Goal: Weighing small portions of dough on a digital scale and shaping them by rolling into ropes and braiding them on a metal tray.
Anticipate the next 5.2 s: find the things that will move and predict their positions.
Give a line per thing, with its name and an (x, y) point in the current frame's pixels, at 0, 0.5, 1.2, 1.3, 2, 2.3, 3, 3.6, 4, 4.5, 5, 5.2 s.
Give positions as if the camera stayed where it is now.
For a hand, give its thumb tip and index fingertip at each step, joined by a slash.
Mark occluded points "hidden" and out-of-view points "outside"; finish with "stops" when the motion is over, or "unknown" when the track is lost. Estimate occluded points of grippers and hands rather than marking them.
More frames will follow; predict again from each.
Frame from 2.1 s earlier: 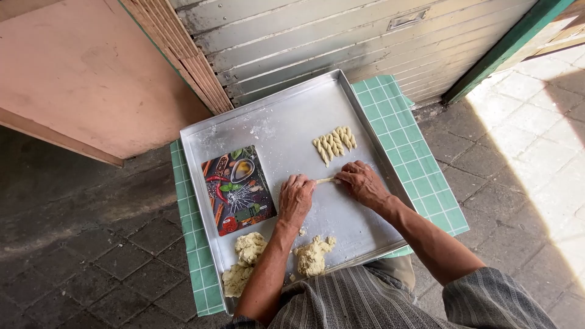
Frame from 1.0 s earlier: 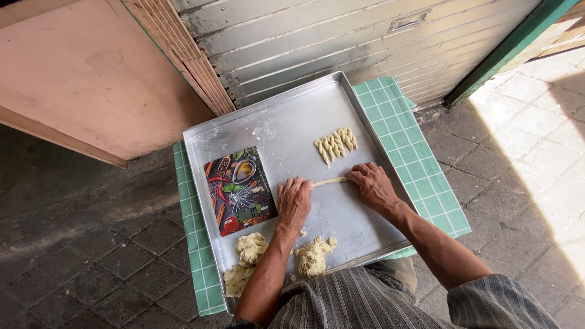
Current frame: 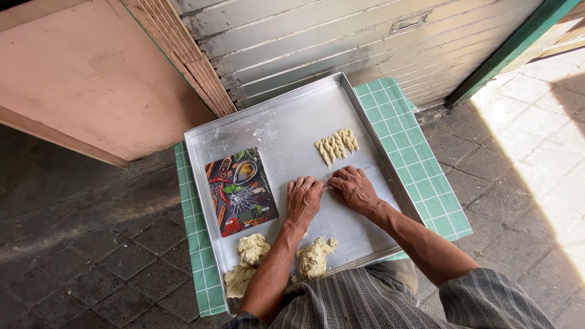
thin dough rope: (326, 184) (333, 185) (337, 185) (337, 184) (348, 181) (342, 183) (321, 187) (316, 189) (318, 191) (318, 193) (319, 195) (325, 195)
left hand: (322, 189)/(319, 188) (327, 186)/(325, 187) (332, 185)/(327, 187) (331, 185)/(327, 186) (343, 184)/(340, 183) (335, 189)/(332, 178) (309, 192)/(309, 192) (307, 192)/(307, 190) (307, 198)/(308, 199) (306, 197)/(305, 199) (308, 199)/(307, 199) (322, 196)/(318, 197)
right hand: (331, 185)/(331, 186) (338, 185)/(338, 186) (345, 183)/(343, 184) (347, 182)/(345, 182) (353, 183)/(351, 183) (358, 181)/(356, 181) (316, 188)/(317, 187) (313, 191)/(318, 190) (317, 194)/(321, 196) (319, 198)/(321, 197) (326, 199)/(327, 197) (328, 196)/(328, 194)

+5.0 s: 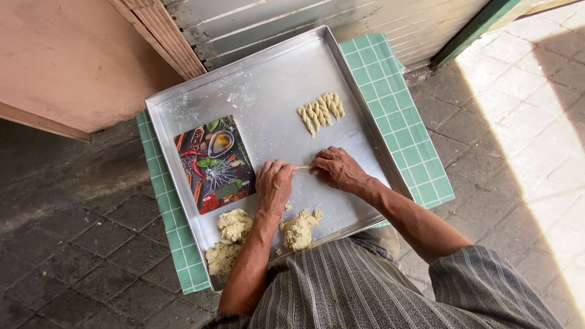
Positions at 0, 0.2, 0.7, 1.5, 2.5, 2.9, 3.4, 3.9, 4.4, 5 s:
thin dough rope: (303, 167) (310, 167) (316, 165) (332, 164) (320, 165) (309, 166) (300, 167) (311, 166) (312, 160) (310, 161)
left hand: (292, 172)/(291, 172) (306, 168)/(302, 169) (310, 167)/(307, 168) (324, 163)/(323, 165) (314, 174)/(311, 161) (296, 171)/(294, 171) (297, 170)/(297, 164) (287, 172)/(286, 174) (307, 176)/(305, 154) (304, 173)/(302, 153)
right hand: (311, 171)/(312, 169) (313, 168)/(313, 166) (323, 165)/(320, 165) (344, 165)/(340, 164) (336, 167)/(332, 166) (325, 164)/(323, 164) (307, 167)/(307, 167) (336, 160)/(333, 161) (312, 175)/(317, 149) (307, 182)/(315, 150)

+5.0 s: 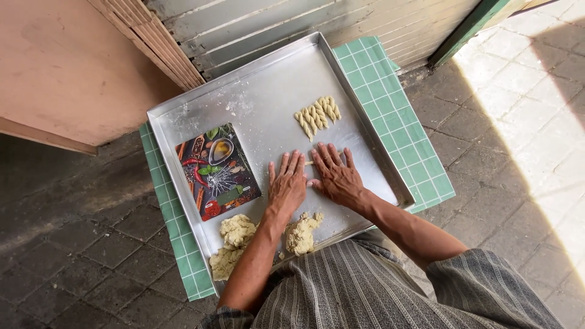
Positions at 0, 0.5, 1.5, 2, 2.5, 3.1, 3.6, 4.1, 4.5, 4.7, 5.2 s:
thin dough rope: (309, 163) (309, 165) (311, 175) (309, 171) (303, 168) (312, 170) (310, 174) (308, 176) (311, 167) (311, 174) (312, 172)
left hand: (303, 176)/(301, 155) (307, 186)/(306, 161) (305, 203)/(294, 181) (309, 188)/(301, 170) (295, 190)/(296, 165) (313, 185)/(302, 167) (303, 198)/(300, 177) (298, 198)/(294, 178) (297, 190)/(291, 168) (294, 203)/(289, 181) (304, 194)/(300, 174)
right hand: (307, 184)/(314, 153) (306, 192)/(311, 163) (324, 204)/(331, 172) (308, 193)/(314, 163) (298, 185)/(304, 158) (314, 189)/(320, 159) (308, 204)/(314, 175) (308, 209)/(312, 177) (318, 185)/(328, 156) (324, 202)/(334, 172) (312, 197)/(321, 168)

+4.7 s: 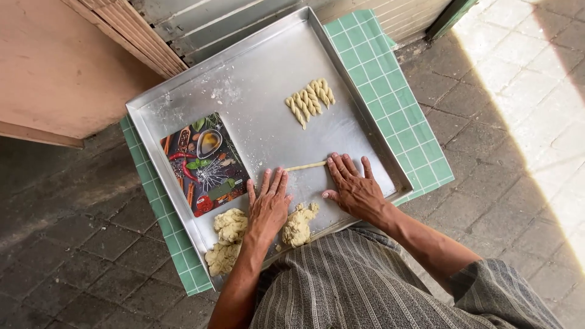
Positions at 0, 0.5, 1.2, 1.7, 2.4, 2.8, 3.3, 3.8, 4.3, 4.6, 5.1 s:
left hand: (290, 196)/(284, 174) (300, 188)/(295, 167) (289, 197)/(285, 173) (282, 182)/(281, 173) (285, 185)/(281, 176) (284, 185)/(281, 176) (284, 185)/(281, 176) (282, 186)/(281, 178) (283, 187)/(281, 178) (286, 183)/(284, 178) (284, 181)/(282, 175)
right hand: (320, 195)/(329, 163) (308, 190)/(316, 159) (326, 190)/(334, 161) (353, 157)/(346, 147) (349, 159)/(349, 159) (346, 159)/(345, 160) (341, 160)/(344, 159) (341, 162)/(344, 160) (340, 164)/(342, 161) (337, 160)/(345, 159) (343, 160)/(334, 158)

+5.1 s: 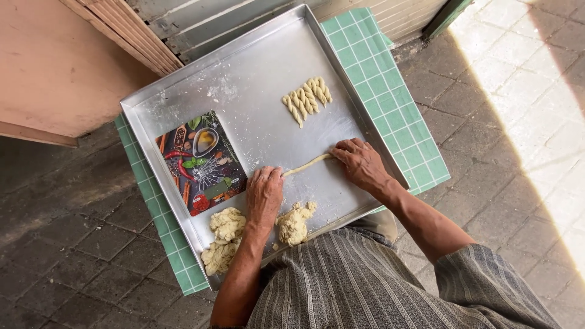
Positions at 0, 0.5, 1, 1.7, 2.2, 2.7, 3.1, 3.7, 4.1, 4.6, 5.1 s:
thin dough rope: (306, 164) (306, 162) (305, 167) (297, 162) (303, 161) (298, 164) (302, 162) (307, 165) (306, 165) (317, 174) (306, 168)
left hand: (281, 178)/(280, 171) (310, 181)/(295, 164) (302, 198)/(294, 176) (278, 183)/(278, 169) (298, 189)/(294, 168) (274, 188)/(274, 162) (263, 190)/(265, 167) (204, 275)/(256, 237) (220, 270)/(254, 239) (287, 213)/(290, 188) (314, 181)/(299, 158)
right hand: (340, 156)/(331, 154) (317, 174)/(325, 144) (331, 196)/(339, 164) (316, 175)/(317, 152) (309, 194)/(310, 160) (292, 196)/(294, 162) (292, 191)/(294, 159) (301, 193)/(302, 167) (296, 196)/(299, 164) (330, 185)/(338, 158) (305, 184)/(311, 151)

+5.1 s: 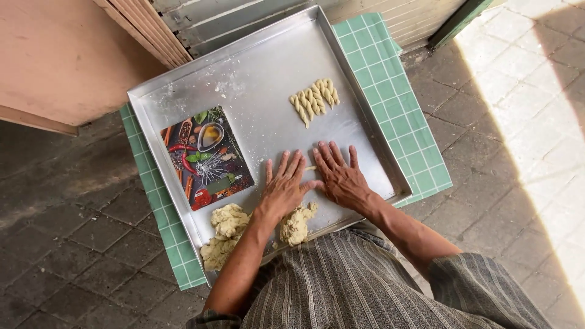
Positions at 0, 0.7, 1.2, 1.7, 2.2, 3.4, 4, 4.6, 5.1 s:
thin dough rope: (310, 168) (301, 163) (307, 162) (308, 158) (308, 162) (305, 157) (308, 155) (307, 153) (302, 161)
left hand: (318, 181)/(303, 158) (280, 168)/(281, 162) (302, 177)/(294, 158) (303, 178)/(295, 158) (306, 190)/(294, 168) (296, 183)/(286, 159) (303, 181)/(292, 158) (306, 177)/(290, 153) (305, 183)/(290, 158)
right hand: (308, 184)/(315, 152) (343, 156)/(341, 134) (334, 167)/(336, 151) (325, 170)/(331, 154) (326, 183)/(333, 158) (334, 147)/(333, 148) (329, 162)/(332, 138) (315, 171)/(325, 139) (303, 184)/(308, 148)

